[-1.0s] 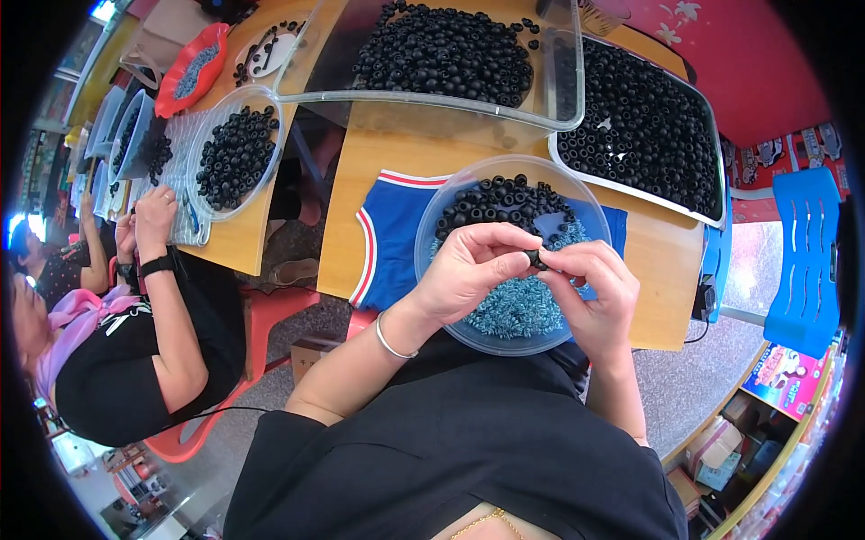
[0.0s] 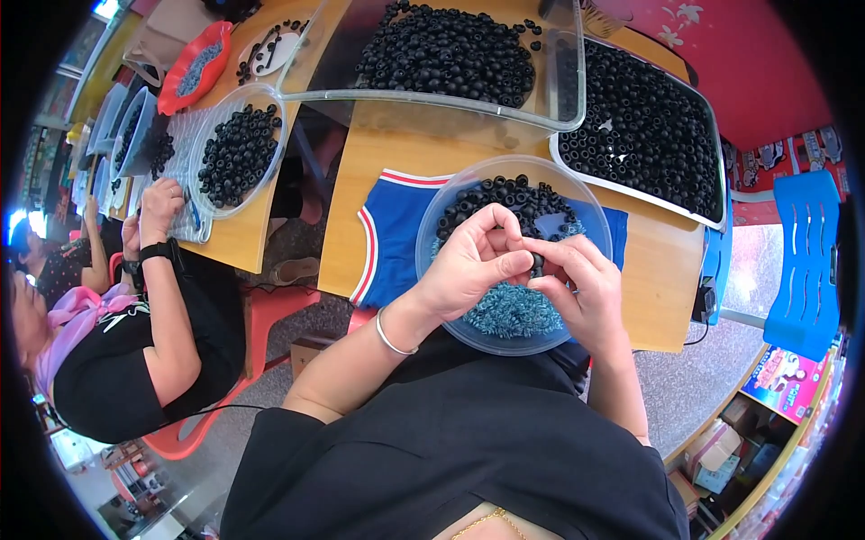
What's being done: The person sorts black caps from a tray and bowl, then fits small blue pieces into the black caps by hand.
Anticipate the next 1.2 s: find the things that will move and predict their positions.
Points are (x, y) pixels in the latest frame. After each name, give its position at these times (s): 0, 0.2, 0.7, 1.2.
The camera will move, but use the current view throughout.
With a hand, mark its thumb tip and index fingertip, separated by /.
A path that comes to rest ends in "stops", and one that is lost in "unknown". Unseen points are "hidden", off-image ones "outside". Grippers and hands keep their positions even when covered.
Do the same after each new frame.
right hand: (526, 284)/(528, 237) (523, 286)/(528, 242) (539, 272)/(559, 264) (537, 274)/(558, 266)

